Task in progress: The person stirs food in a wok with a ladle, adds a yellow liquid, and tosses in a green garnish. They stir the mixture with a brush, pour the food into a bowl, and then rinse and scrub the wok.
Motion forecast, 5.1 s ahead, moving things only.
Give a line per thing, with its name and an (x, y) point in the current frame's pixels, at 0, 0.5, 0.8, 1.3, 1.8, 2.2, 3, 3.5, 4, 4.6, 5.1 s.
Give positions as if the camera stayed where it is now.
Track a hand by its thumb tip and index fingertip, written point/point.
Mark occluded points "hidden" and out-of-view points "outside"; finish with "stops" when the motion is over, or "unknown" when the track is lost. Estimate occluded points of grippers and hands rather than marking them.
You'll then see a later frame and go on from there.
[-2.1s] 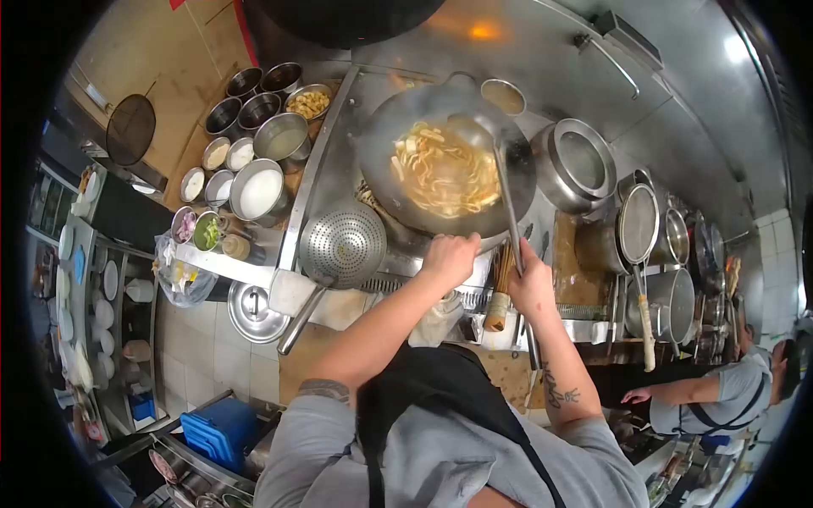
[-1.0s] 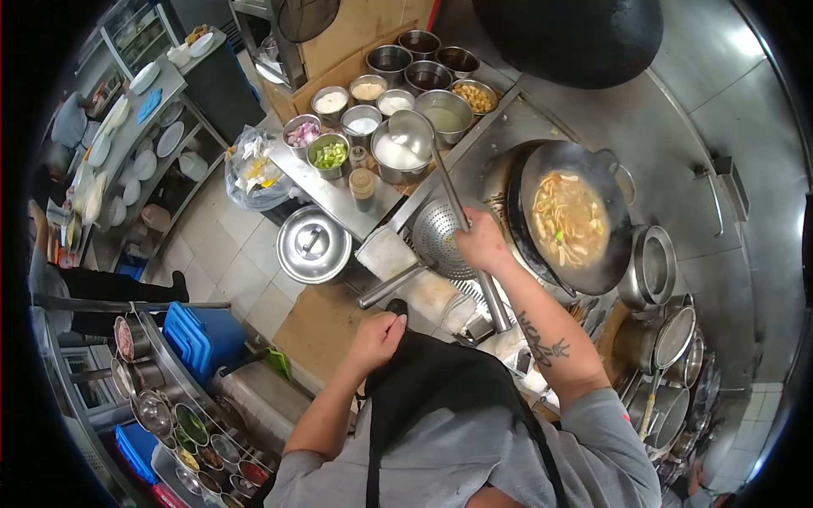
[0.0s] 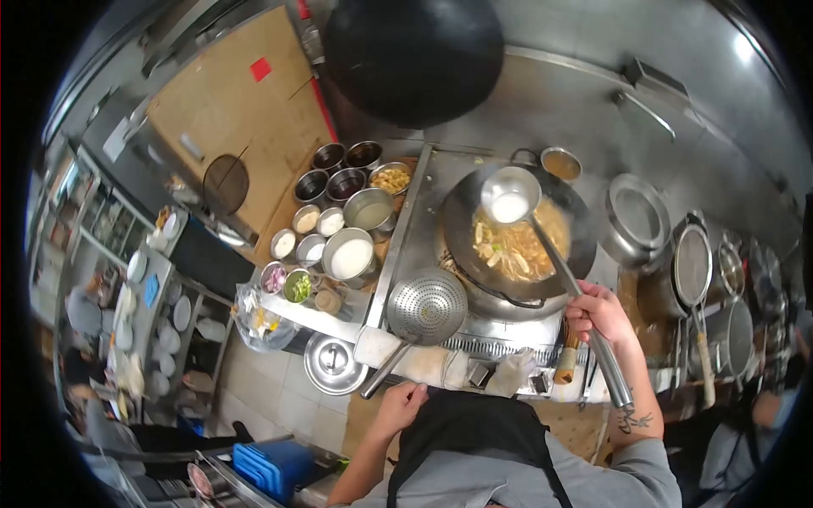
long steel ladle: (559, 263) (580, 293) (566, 278) (562, 299) (549, 290) (551, 284) (564, 281) (571, 302) (563, 291) (585, 309) (556, 285)
left hand: (426, 387)/(419, 397) (472, 386)/(467, 386) (479, 384)/(474, 384) (457, 384)/(454, 375) (442, 384)/(440, 379) (458, 386)/(455, 380) (547, 301)/(535, 308) stops
right hand: (572, 300)/(562, 288) (577, 334)/(580, 313) (565, 319)/(566, 299) (561, 338)/(560, 313) (561, 316)/(555, 309) (558, 308)/(555, 292) (566, 320)/(565, 301) (576, 338)/(572, 315) (573, 326)/(569, 307) (588, 330)/(587, 303) (570, 317)/(565, 297)

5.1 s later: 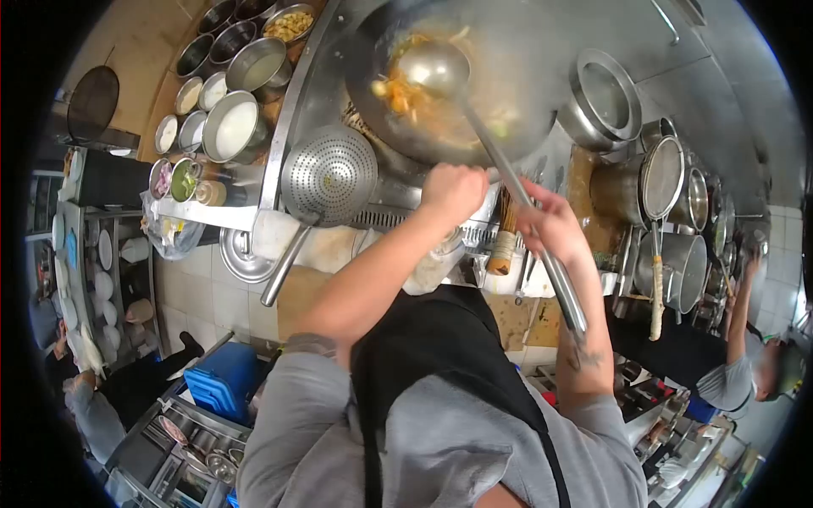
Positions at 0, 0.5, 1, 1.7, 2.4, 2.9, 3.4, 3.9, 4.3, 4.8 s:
long steel ladle: (500, 163) (518, 159) (538, 145) (559, 171) (568, 175) (524, 194) (506, 162) (523, 178) (535, 156) (607, 115)
black two-handled wok: (451, 83) (463, 84) (466, 84) (467, 84) (466, 88) (475, 85) (475, 85) (458, 84) (453, 83) (452, 80)
left hand: (486, 178)/(468, 191) (488, 177)/(470, 189) (490, 179)/(476, 187) (404, 265)/(401, 257) (496, 183)/(484, 185) (430, 267)/(434, 256) (487, 218)/(491, 198) (503, 183)/(480, 194) (497, 181)/(474, 195) (512, 257)/(516, 228)
right hand: (517, 213)/(511, 180) (516, 195)/(523, 161) (533, 177)/(544, 147) (565, 231)/(570, 193) (566, 221)/(575, 195) (529, 248)/(530, 214) (518, 213)/(516, 184) (534, 210)/(521, 190) (541, 207)/(539, 174) (591, 201)/(603, 160)

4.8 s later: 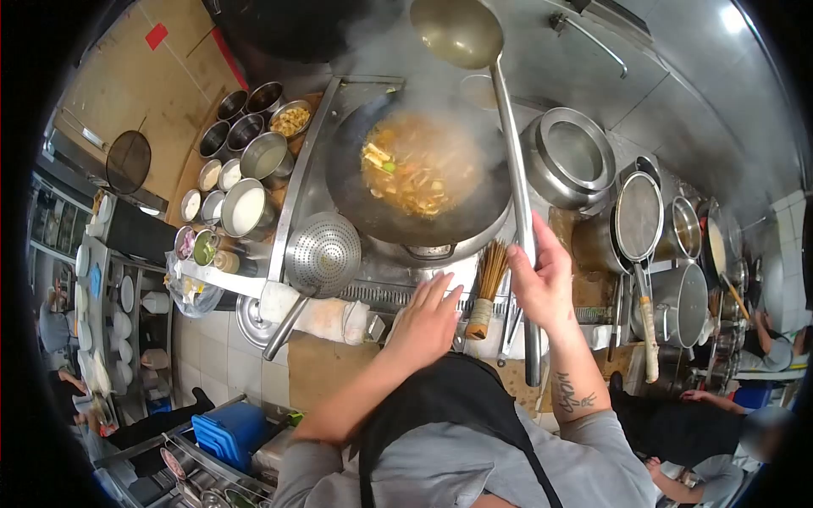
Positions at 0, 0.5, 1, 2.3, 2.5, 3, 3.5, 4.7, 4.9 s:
long steel ladle: (517, 171) (486, 250) (511, 394) outside outside outside outside (486, 184) (516, 182)
left hand: (455, 313)/(458, 288) (387, 340)/(390, 323) (425, 395)/(435, 386) (450, 493)/(454, 488) (449, 485)/(453, 479) (443, 469)/(447, 463) (446, 436)/(452, 422) (427, 373)/(434, 357) (440, 375)/(446, 359)
right hand: (512, 253)/(524, 214) (483, 304)/(491, 274) (467, 461)/(475, 436) outside outside outside outside (506, 258)/(495, 222) (546, 268)/(530, 227)

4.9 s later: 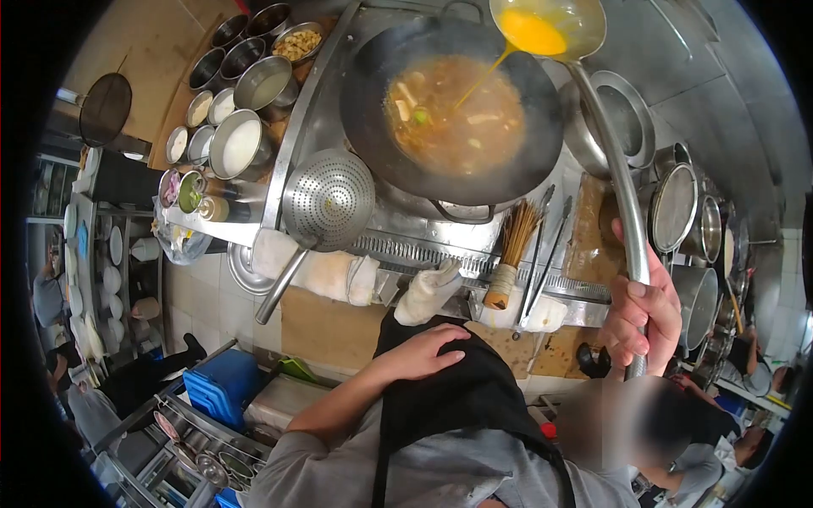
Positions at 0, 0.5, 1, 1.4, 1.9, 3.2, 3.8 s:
long steel ladle: (617, 165) (617, 210) (677, 170) (689, 235) (643, 171) (677, 162) (602, 184)
left hand: (463, 357)/(469, 338) (473, 359)/(480, 338) (472, 362)/(477, 348) (483, 362)/(488, 348) (465, 350)/(470, 345) (494, 318)/(491, 305) (503, 330)/(501, 316)
right hand: (637, 284)/(618, 223) (637, 304)/(613, 239) (688, 186)/(656, 136) (695, 286)/(676, 224) (661, 202)/(622, 144) (689, 207)/(661, 146) (611, 275)/(595, 210)

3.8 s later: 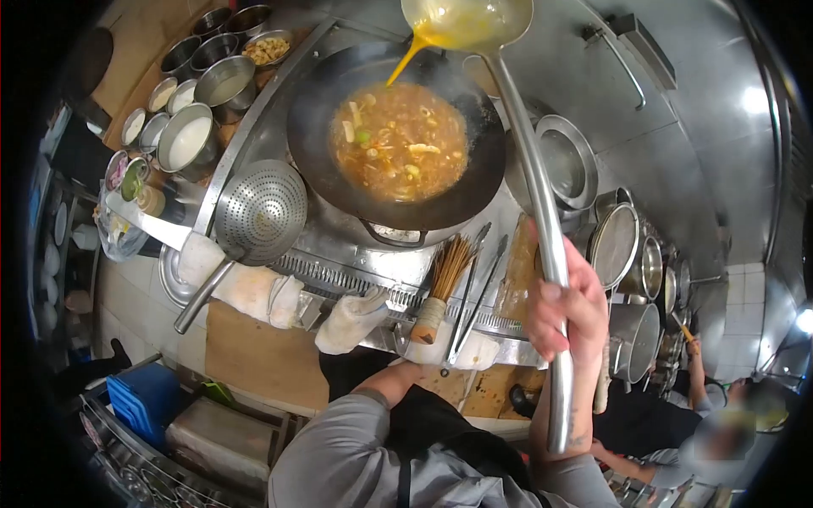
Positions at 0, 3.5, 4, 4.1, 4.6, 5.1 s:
long steel ladle: (541, 197) hidden hidden hidden (472, 236) (472, 236)
bunch of green garnish: hidden hidden outside outside (294, 488) (391, 145)
left hand: (431, 367)/(429, 353) outside outside outside outside (432, 126)/(440, 95)
right hand: (550, 291)/(533, 226) outside outside outside unknown

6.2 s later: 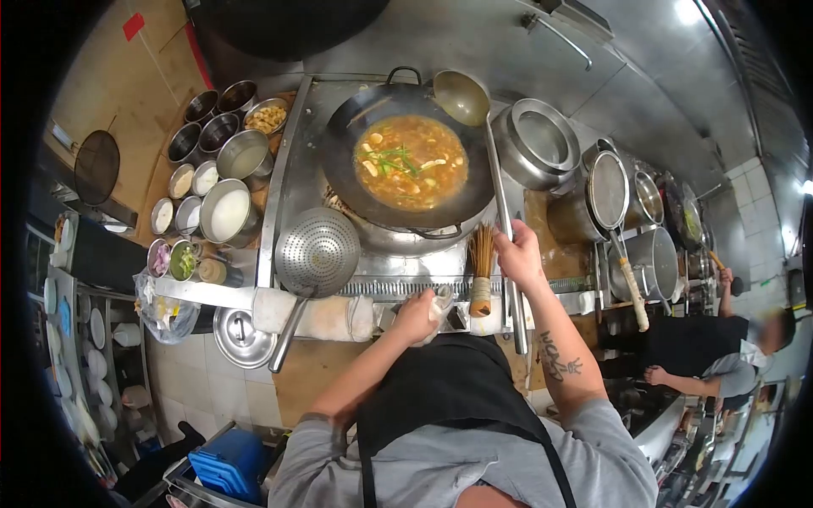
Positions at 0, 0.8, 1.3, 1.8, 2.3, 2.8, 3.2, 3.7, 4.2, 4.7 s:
long steel ladle: (500, 197) (510, 201) (661, 226) (662, 219) (621, 192) (531, 196) (471, 214) (447, 186) (484, 207) (506, 243)
black two-handled wok: (408, 157) (408, 157) (408, 157) (408, 157) (417, 156) (414, 148) (417, 148) (426, 142) (445, 153) (440, 168)
bunched white cloth: (436, 310) (406, 299) (422, 319) (412, 313) (416, 246) (393, 302) (436, 244) (425, 245) (426, 255) (393, 232)
left hand: (434, 322)/(430, 296) (392, 297)/(405, 291) (410, 313)/(418, 306) (398, 311)/(407, 301) (414, 233)/(420, 233) (380, 296)/(397, 289) (426, 228)/(437, 230) (423, 227)/(424, 228) (424, 232)/(423, 232) (394, 225)/(399, 217)
right hand: (496, 233)/(496, 228) (523, 251)/(522, 226) (660, 229)/(657, 228) (658, 220)/(657, 222) (617, 244)/(617, 223) (529, 233)/(524, 214) (478, 241)/(469, 230) (476, 217)/(467, 200) (524, 288)/(525, 257) (519, 322)/(526, 292)

